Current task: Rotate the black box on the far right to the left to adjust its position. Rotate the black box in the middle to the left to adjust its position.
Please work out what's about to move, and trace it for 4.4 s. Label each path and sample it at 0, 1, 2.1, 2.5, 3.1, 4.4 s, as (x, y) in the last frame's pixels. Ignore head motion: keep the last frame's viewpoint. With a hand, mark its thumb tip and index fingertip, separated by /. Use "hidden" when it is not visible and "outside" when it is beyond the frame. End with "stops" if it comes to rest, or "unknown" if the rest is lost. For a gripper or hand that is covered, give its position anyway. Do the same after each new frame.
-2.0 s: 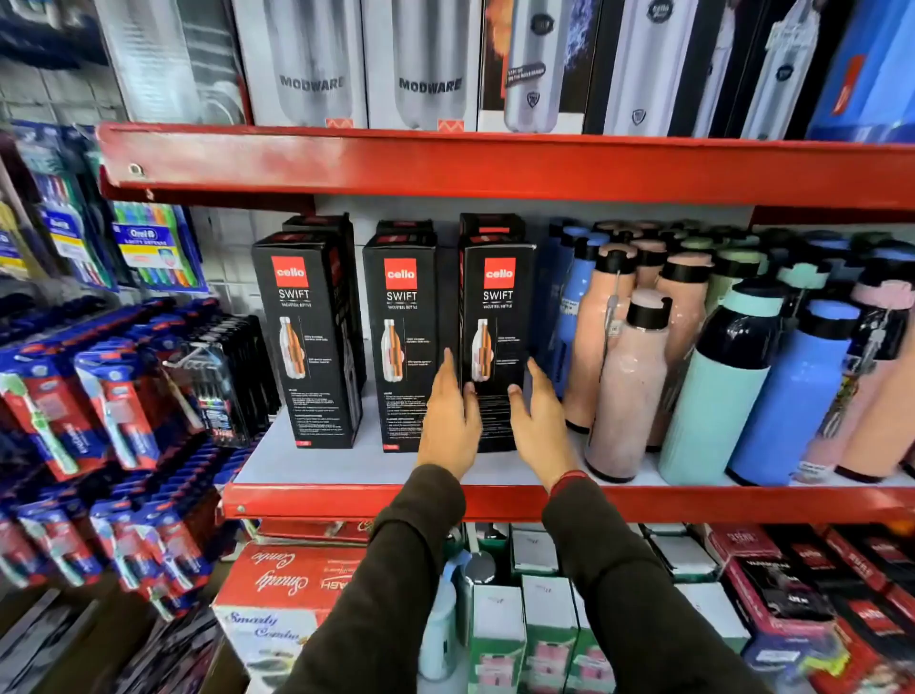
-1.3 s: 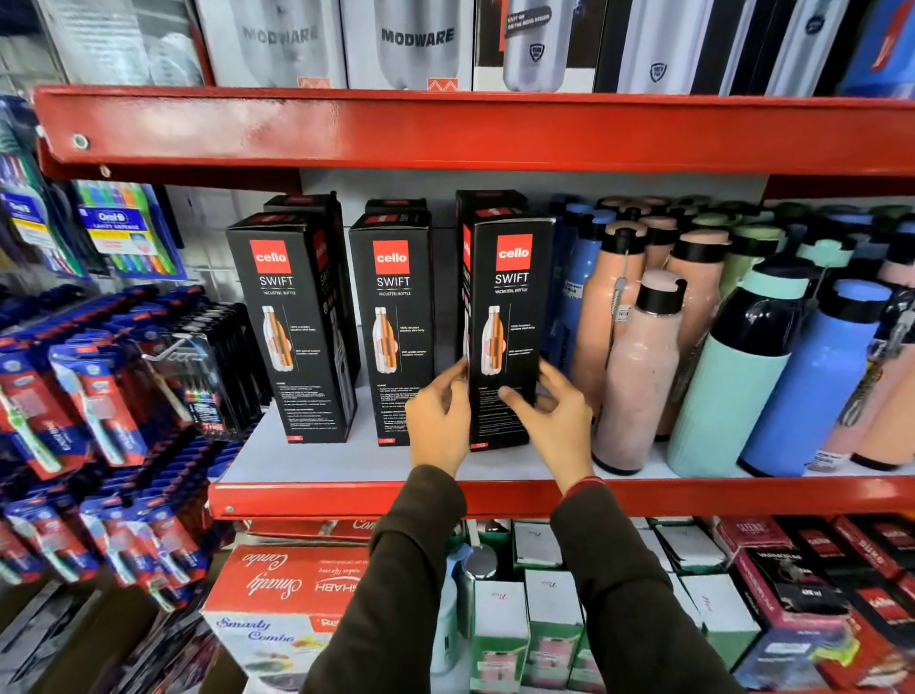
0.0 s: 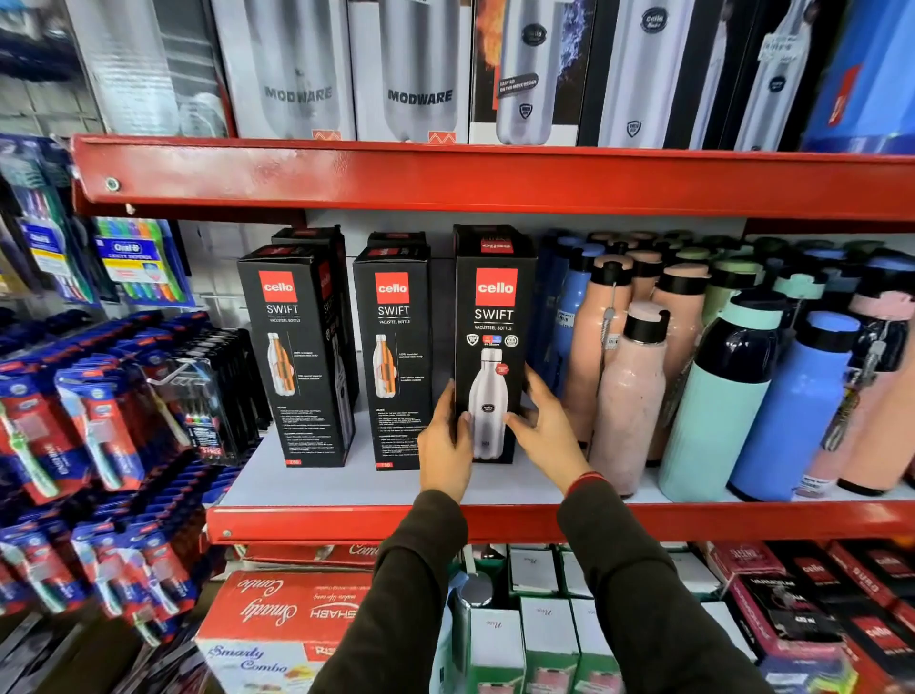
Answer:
black Cello Swift bottle box: (396, 365) (396, 365) (398, 362) (396, 357) (368, 362) (393, 365)
left hand: (465, 414)/(451, 382) (466, 424)/(452, 392) (341, 396)/(370, 385) (329, 403)/(355, 393) (355, 416)/(357, 401) (332, 422)/(330, 389)
right hand: (505, 417)/(518, 363) (505, 424)/(515, 374) (396, 437)/(424, 392) (370, 443)/(419, 387) (400, 441)/(419, 382) (402, 430)/(403, 404)

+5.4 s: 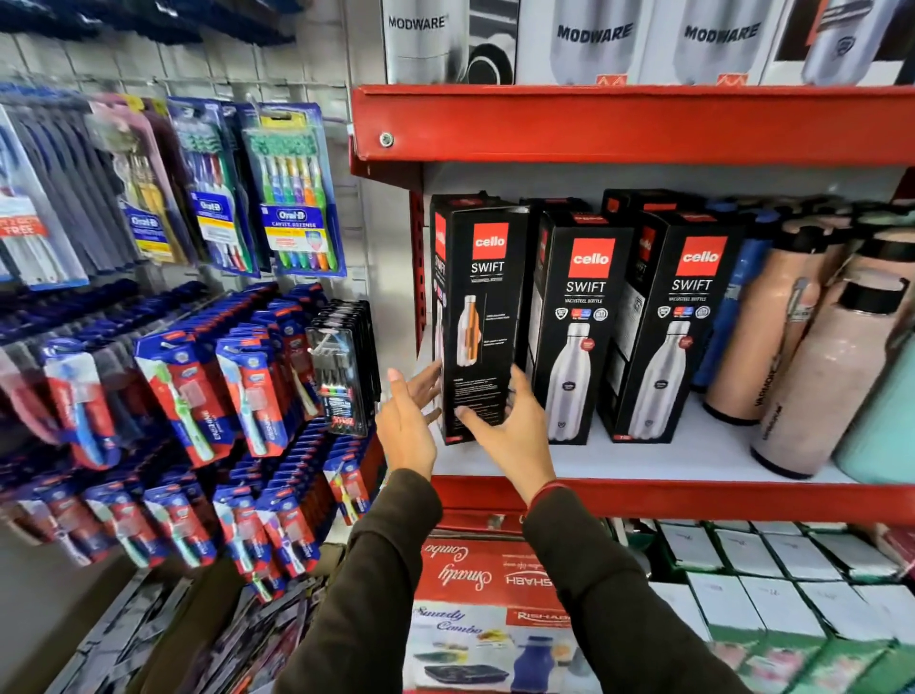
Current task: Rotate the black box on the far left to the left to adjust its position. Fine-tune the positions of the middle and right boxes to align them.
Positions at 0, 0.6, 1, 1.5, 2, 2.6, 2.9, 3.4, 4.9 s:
black Cello Swift bottle box: (578, 336) (578, 336) (578, 336) (578, 336) (578, 336) (578, 336) (578, 336) (573, 335) (607, 366)
black Cello Swift bottle box: (480, 326) (459, 322) (452, 328) (460, 336) (463, 353) (461, 357) stops
left hand: (391, 372)/(443, 365) (416, 368)/(420, 351) (425, 376)/(425, 353) (431, 386)/(429, 362) (434, 407)/(436, 384) (432, 424)/(425, 398) (435, 433)/(412, 400) (546, 376)/(522, 357) (576, 432)/(537, 406)
right hand: (458, 410)/(495, 366) (452, 405)/(487, 344) (473, 399)/(491, 348) (481, 400)/(491, 358) (489, 404)/(495, 379) (493, 421)/(496, 391) (560, 406)/(561, 382) (597, 387)/(600, 372) (658, 430)/(646, 413)

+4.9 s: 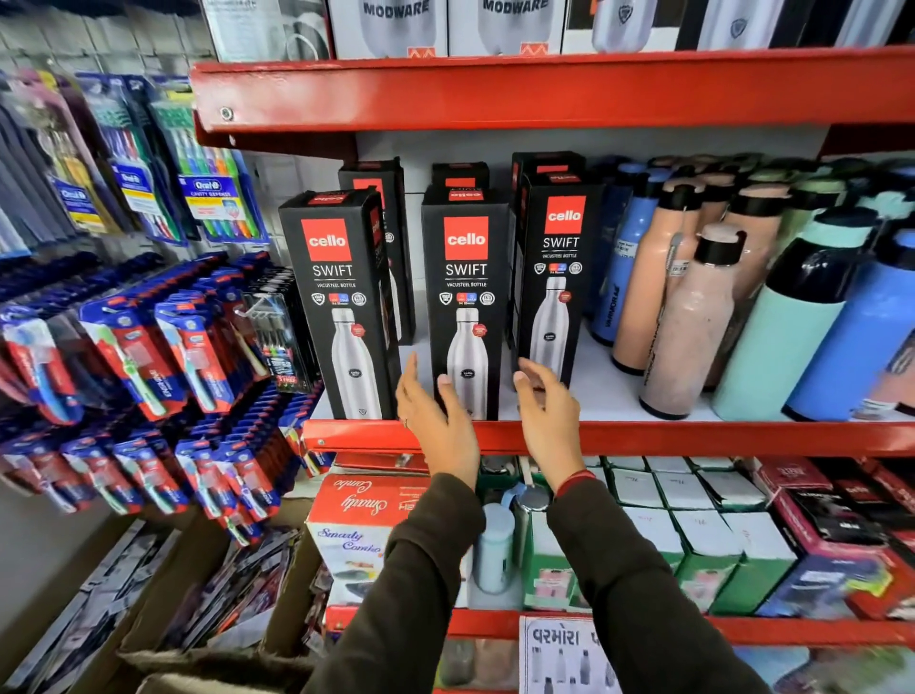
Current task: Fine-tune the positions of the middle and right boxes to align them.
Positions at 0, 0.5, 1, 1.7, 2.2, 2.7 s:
black Cello Swift bottle box: (555, 291) (555, 291) (553, 292) (573, 313) (569, 318) (576, 317)
left hand: (441, 375)/(414, 354) (553, 336)/(524, 309) (524, 338)/(524, 335) (539, 365)/(532, 359) (537, 370)/(528, 365) (545, 372)/(528, 356)
right hand: (521, 374)/(518, 360) (591, 339)/(602, 322) (576, 338)/(575, 328) (602, 364)/(598, 353) (602, 371)/(596, 359) (616, 366)/(614, 349)

